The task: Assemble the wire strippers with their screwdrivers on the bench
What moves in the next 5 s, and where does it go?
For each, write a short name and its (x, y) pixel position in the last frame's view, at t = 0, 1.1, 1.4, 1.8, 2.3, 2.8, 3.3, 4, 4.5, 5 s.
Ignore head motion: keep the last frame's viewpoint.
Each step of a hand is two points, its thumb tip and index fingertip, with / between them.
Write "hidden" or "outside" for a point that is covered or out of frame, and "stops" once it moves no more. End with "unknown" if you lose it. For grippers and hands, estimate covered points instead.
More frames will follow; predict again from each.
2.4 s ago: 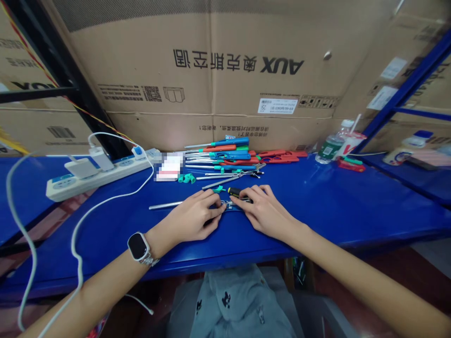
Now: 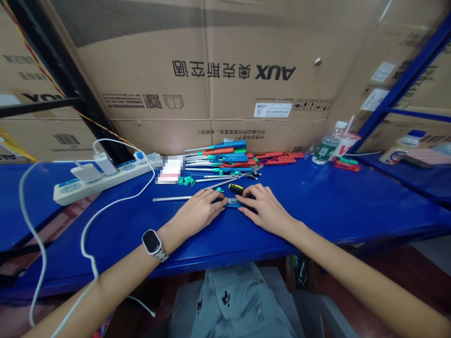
blue half-shell tool body with metal tube: (230, 202) (220, 203) (216, 202) stops
black and yellow screwdriver: (238, 190) (243, 186) stops
left hand: (225, 207)/(229, 204) (222, 210)/(223, 197) (209, 207)/(211, 196) (210, 201)/(213, 202) (209, 201)/(212, 203) (209, 201)/(210, 203) (206, 203)/(210, 206) (207, 202)/(212, 204) (205, 202)/(212, 203) (205, 204)/(216, 202)
right hand: (240, 208)/(235, 198) (226, 209)/(223, 194) (230, 211)/(224, 194) (231, 211)/(227, 192) (229, 205)/(224, 193) (219, 199)/(220, 201) stops

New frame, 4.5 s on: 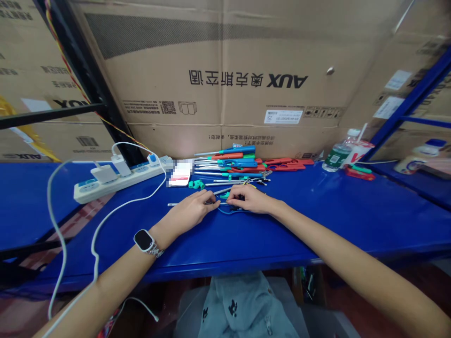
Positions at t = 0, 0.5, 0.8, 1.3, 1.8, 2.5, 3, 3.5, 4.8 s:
left hand: (216, 206)/(222, 206) (214, 207)/(225, 206) (213, 207)/(225, 208) (215, 208)/(227, 205) (215, 208)/(227, 203) (214, 208)/(226, 204) (214, 207)/(221, 197) (213, 206)/(220, 201) (222, 184)/(225, 185)
right hand: (227, 202)/(230, 206) (228, 202)/(229, 206) (228, 201)/(230, 206) (229, 201)/(231, 205) (233, 200)/(234, 204) (235, 201)/(235, 205) (236, 201)/(236, 205) (235, 200)/(237, 205) (232, 195)/(231, 194)

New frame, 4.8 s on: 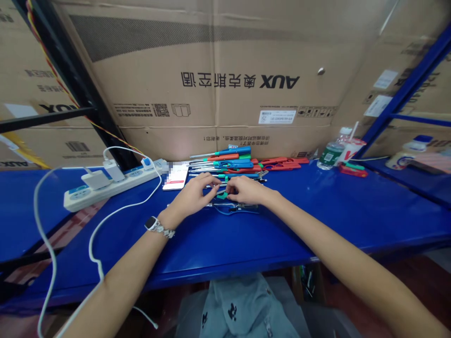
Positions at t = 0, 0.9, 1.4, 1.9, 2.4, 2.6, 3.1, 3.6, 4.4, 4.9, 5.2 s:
small green plastic trigger: (223, 195) (223, 194) (225, 201) (223, 205) (226, 208) (227, 206) (228, 208) (228, 209) (228, 207) (228, 205) (225, 204)
left hand: (219, 187)/(222, 188) (221, 189)/(221, 196) (219, 200)/(226, 200) (220, 201)/(226, 204) (222, 204)/(227, 206) (223, 203)/(228, 205) (223, 204)/(228, 207) (223, 207)/(223, 207) (223, 212)/(223, 213) stops
right hand: (230, 197)/(228, 196) (227, 199)/(224, 196) (231, 203)/(229, 202) (234, 204)/(232, 202) (234, 204)/(231, 204) (234, 204)/(231, 204) (234, 204)/(231, 204) (233, 205)/(233, 204) (228, 209)/(229, 208) (228, 207)/(229, 207) (226, 205)/(226, 207)

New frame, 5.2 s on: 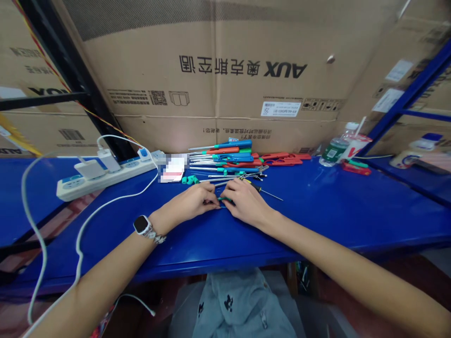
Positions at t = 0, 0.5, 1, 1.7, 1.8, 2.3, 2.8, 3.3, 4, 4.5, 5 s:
left hand: (218, 207)/(220, 210) (219, 205)/(219, 210) (219, 206)/(217, 210) (220, 205)/(214, 212) (219, 205)/(214, 211) (218, 205)/(214, 212) (219, 206)/(216, 212) (219, 205)/(219, 207) (222, 200)/(224, 198) stops

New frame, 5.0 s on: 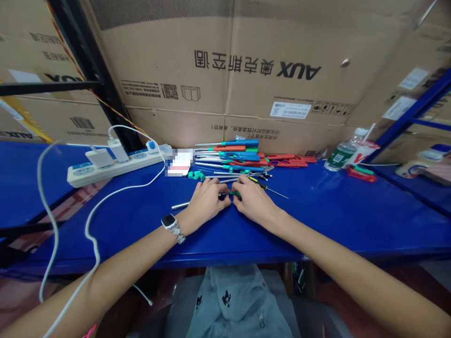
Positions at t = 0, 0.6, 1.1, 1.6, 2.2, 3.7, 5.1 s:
left hand: (228, 197)/(228, 195) (230, 196)/(228, 197) (230, 198)/(229, 198) (230, 197)/(229, 197) (232, 204)/(233, 203) (229, 200)/(229, 204) (221, 195)/(226, 198)

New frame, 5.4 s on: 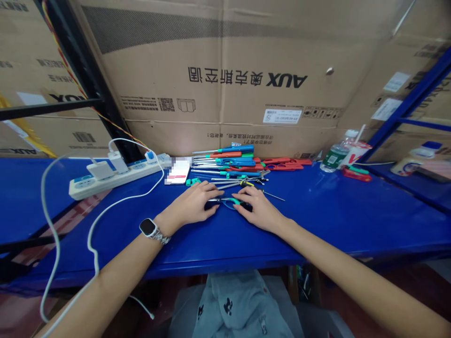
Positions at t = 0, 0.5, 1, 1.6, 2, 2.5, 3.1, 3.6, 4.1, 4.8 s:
blue half-shell tool body with metal tube: (227, 202) (247, 201) (246, 202) (248, 201) (246, 201) (235, 201) stops
blue plastic handle cover: hidden hidden hidden hidden hidden hidden (237, 163) (249, 182) (235, 194) (236, 199)
left hand: (218, 204)/(226, 195) (237, 215)/(245, 206) (238, 213)/(242, 205) (245, 205)/(242, 201) (246, 205)/(243, 200) (231, 177)/(231, 180) (214, 167)/(215, 166) (239, 193)/(243, 173) (231, 202)/(230, 187) (218, 191)/(225, 190)
right hand: (235, 205)/(230, 197) (251, 207)/(244, 195) (249, 208)/(242, 197) (248, 210)/(240, 196) (249, 210)/(239, 196) (251, 179)/(241, 174) (236, 159)/(232, 159) (246, 179)/(240, 180) (239, 201)/(232, 188) (237, 207)/(234, 195)

